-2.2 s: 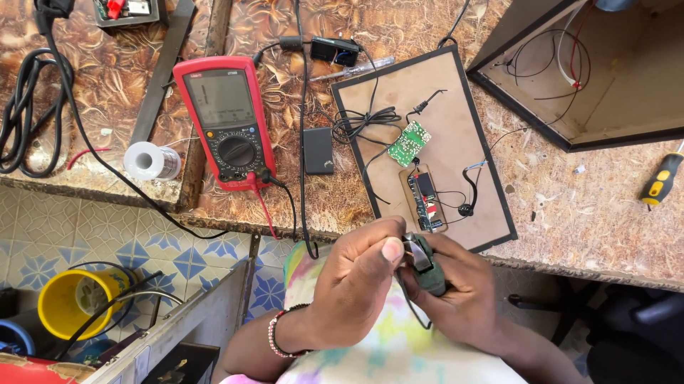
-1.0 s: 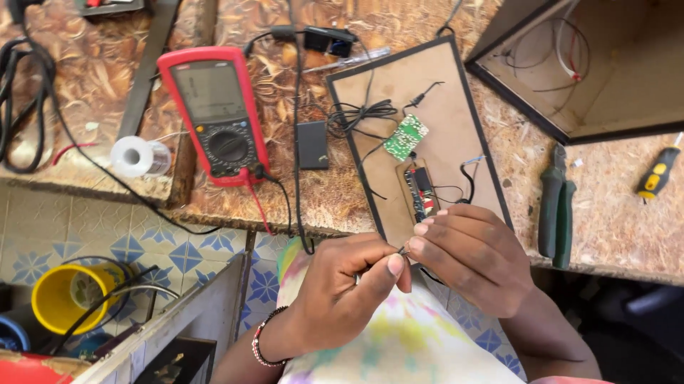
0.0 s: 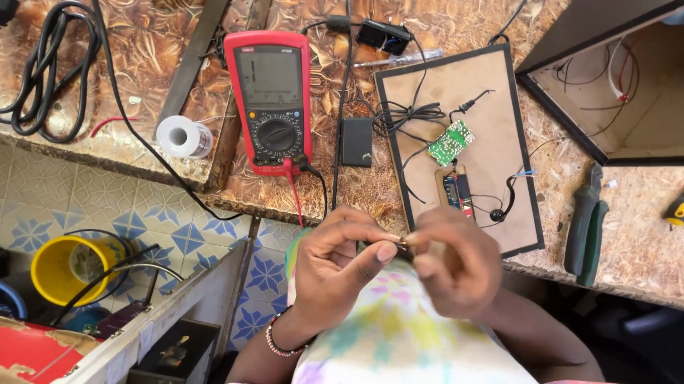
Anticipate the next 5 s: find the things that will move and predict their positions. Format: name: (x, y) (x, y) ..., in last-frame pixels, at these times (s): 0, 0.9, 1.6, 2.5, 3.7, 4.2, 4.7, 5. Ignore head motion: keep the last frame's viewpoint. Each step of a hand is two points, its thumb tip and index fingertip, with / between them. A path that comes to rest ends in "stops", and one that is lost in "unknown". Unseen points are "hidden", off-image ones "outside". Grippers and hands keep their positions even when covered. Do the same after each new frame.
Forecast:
soldering iron: hidden hidden hidden hidden hidden hidden (488, 67) (325, 233)
thin black cable with stripped end: (401, 246) (425, 250) (428, 270) (422, 268) (192, 259) (200, 229) (201, 251) (231, 225)
left hand: (391, 249)/(391, 240) (418, 258)/(416, 247) (430, 269)/(415, 273) (423, 268)/(403, 272) (174, 270)/(180, 266) (177, 237)/(184, 233) (167, 231)/(166, 224) (228, 189)/(218, 183)
right hand: (417, 251)/(415, 257) (435, 253)/(434, 267) (439, 264)/(441, 269) (433, 274)/(444, 260) (201, 150)/(143, 140) outside (477, 127)/(474, 96) (332, 249)/(341, 225)

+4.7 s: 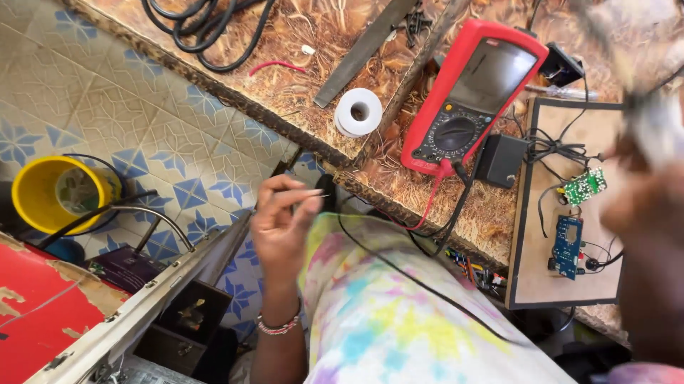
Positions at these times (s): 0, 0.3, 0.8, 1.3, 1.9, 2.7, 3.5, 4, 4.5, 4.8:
soldering iron: (647, 123) (517, 251) (486, 215) (481, 207) (481, 208) (480, 208) (480, 208) (478, 208) (481, 206) (472, 216)
thin black cable with stripped end: (347, 231) (382, 212) (387, 195) stops
left hand: (316, 201)/(313, 193) (381, 173)/(376, 164) (381, 167)/(374, 154) stops
right hand: (609, 175)/(614, 145) (538, 272)/(541, 248) (499, 215)/(502, 210) (498, 206)/(493, 202) (498, 209)/(495, 203) (497, 209)/(496, 203) (495, 209)/(495, 201) (495, 210)/(494, 202) (499, 207)/(496, 202) (480, 234)/(483, 215)

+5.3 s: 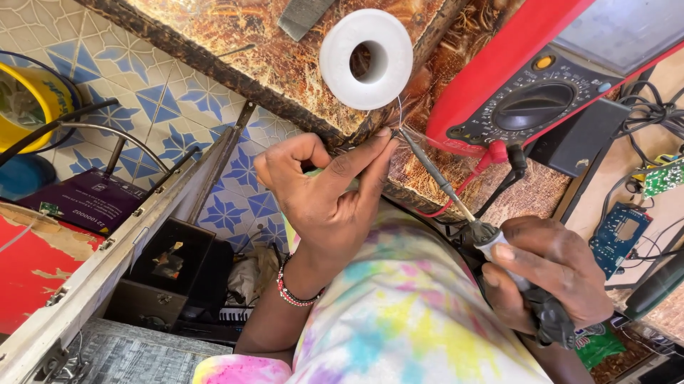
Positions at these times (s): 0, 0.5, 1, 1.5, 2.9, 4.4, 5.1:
soldering iron: (492, 243) (491, 242) (494, 242) (495, 239) hidden outside outside
thin black cable with stripped end: (395, 205) (395, 204) (395, 204) (396, 203) (359, 229) outside outside
small green circuit board: (664, 177) (664, 177) (664, 177) (664, 177) (664, 177) (664, 177) outside
left hand: (388, 144)/(379, 130) (388, 140)/(378, 128) (389, 142)/(378, 128) (389, 139)/(377, 130) (347, 253)/(352, 239) outside outside

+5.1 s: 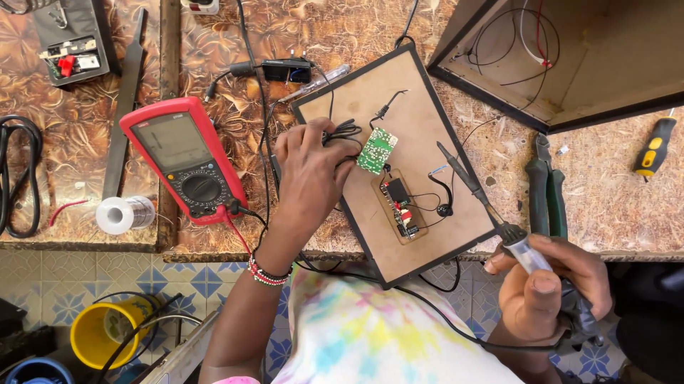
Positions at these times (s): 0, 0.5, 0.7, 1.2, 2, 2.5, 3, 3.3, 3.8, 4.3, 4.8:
soldering iron: (522, 249) (467, 258) (437, 253) (444, 255) (456, 257) (444, 252) (441, 249) (443, 246) (438, 250) stops
thin black cable with stripped end: (351, 159) (333, 199) (324, 195) (338, 192) (339, 196) (337, 204) (337, 207) (335, 208) (331, 212) stops
small green circuit board: (376, 150) (362, 187) (361, 185) (364, 186) (362, 192) (363, 200) (362, 201) (362, 201) (362, 208) (360, 207) (356, 201)
left hand: (352, 164)/(355, 154) (340, 202)/(341, 187) (336, 195)/(329, 182) (335, 192)/(336, 187) (335, 195)/(338, 191) (339, 205)/(342, 200) (338, 209)/(341, 203) (336, 209)/(343, 201) (341, 211)/(338, 209) (336, 211)/(337, 206) (332, 216)/(334, 210)
right hand: (544, 275)/(544, 242) (484, 261)/(472, 247) (447, 261)/(444, 241) (455, 263)/(454, 245) (471, 268)/(466, 247) (458, 252)/(451, 244) (457, 249)/(449, 242) (459, 245)/(448, 240) (446, 254)/(441, 243) (448, 250)/(441, 241) (448, 248)/(440, 239)

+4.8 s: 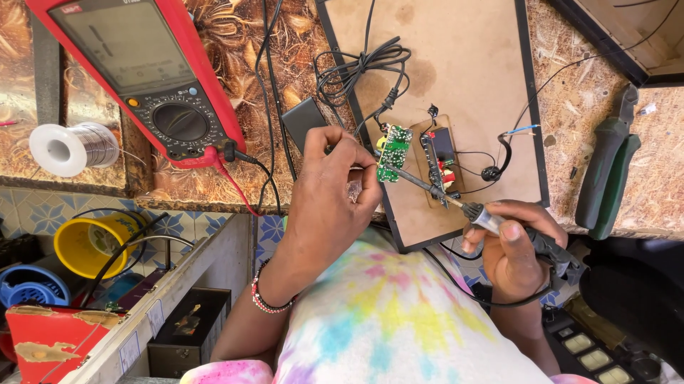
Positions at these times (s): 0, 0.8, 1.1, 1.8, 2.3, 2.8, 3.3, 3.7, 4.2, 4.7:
soldering iron: (484, 219) (491, 223) (486, 218) (491, 216) (484, 236) (475, 235) (472, 242) (467, 237) (470, 238) (460, 242)
right hand: (505, 226)/(490, 210) (516, 230)/(499, 211) (507, 223)/(493, 209) (517, 216)/(494, 202) (480, 248)/(492, 233) (475, 251)/(479, 236) (469, 258)/(470, 252) (466, 256)/(465, 248) (473, 259)/(470, 247) (462, 253)/(454, 256)

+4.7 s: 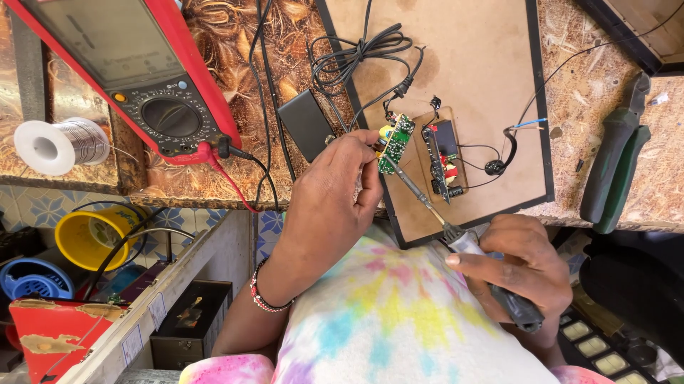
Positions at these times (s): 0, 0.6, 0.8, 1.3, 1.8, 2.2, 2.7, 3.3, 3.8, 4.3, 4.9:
soldering iron: (462, 242) (580, 264) outside outside outside (502, 216) (485, 202) (485, 214) (490, 205) (497, 196) (509, 190)
small green circuit board: (394, 144) (400, 140) (405, 143) (414, 146) (405, 135) (397, 116) (391, 110) (389, 112) (390, 111) (393, 109) (398, 107)
left hand: (369, 163)/(365, 170) (368, 162)/(369, 160) (373, 167)/(374, 154) (376, 169)/(384, 153) (365, 162)/(369, 147) (364, 146)/(369, 135) (358, 141)/(362, 130) (356, 143)/(361, 132) (357, 143)/(361, 132) (360, 141)/(364, 130) (371, 138)/(373, 132)
right hand: (463, 253)/(455, 257) (603, 309)/(613, 273) outside outside outside (526, 240)/(526, 222) (501, 217)/(510, 205) (492, 234)/(504, 226) (510, 220)/(517, 210) (524, 201)/(525, 193) (545, 180)/(527, 189)

